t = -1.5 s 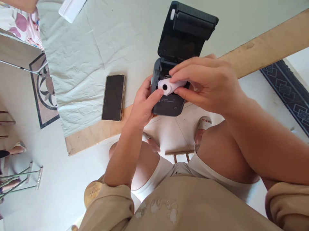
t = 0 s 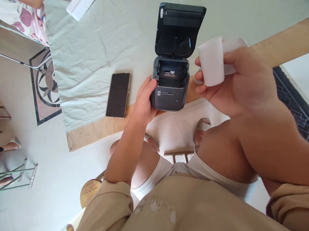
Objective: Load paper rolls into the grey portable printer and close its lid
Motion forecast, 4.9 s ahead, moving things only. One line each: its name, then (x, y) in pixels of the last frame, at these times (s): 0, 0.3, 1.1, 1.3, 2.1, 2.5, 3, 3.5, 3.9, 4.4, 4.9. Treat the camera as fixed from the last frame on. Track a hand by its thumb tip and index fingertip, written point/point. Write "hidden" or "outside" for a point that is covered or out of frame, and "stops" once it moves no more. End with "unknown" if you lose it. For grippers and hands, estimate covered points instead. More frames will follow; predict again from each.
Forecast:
white paper roll with small core: (211, 62) (205, 73) (179, 70) (179, 70) (184, 75) (182, 96) (166, 102) (160, 99) (164, 97) (164, 99) (172, 113)
right hand: (209, 60)/(203, 51) (199, 84)/(196, 68) (191, 75)/(189, 69) (186, 76)/(188, 70) (188, 89)/(193, 71) (183, 97)/(181, 92) (173, 103)/(171, 104) (191, 99)/(190, 106) (182, 109)/(186, 117) (185, 127)/(174, 115) (174, 115)/(175, 109)

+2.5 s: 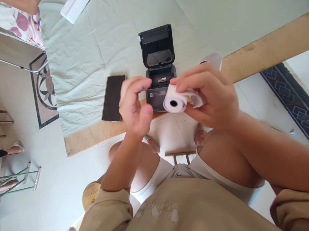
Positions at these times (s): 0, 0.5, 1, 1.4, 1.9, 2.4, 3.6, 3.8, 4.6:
white paper roll with small core: (177, 99) (161, 106) (155, 103) (158, 101) (157, 105) (167, 119) (168, 115) (165, 121) (195, 162)
left hand: (149, 98)/(154, 81) (175, 121)/(160, 87) (165, 126)/(146, 81) (162, 112)/(154, 81) (160, 118)/(156, 89) (165, 146)/(170, 105) (190, 133)/(192, 99) (170, 132)/(164, 112) (173, 170)/(173, 151)
right hand: (179, 100)/(176, 95) (168, 107)/(166, 109) (187, 102)/(186, 110) (179, 113)/(182, 121) (180, 134)/(170, 120) (170, 120)/(169, 114) (166, 115)/(183, 117) (170, 116)/(189, 119) (186, 162)/(205, 161)

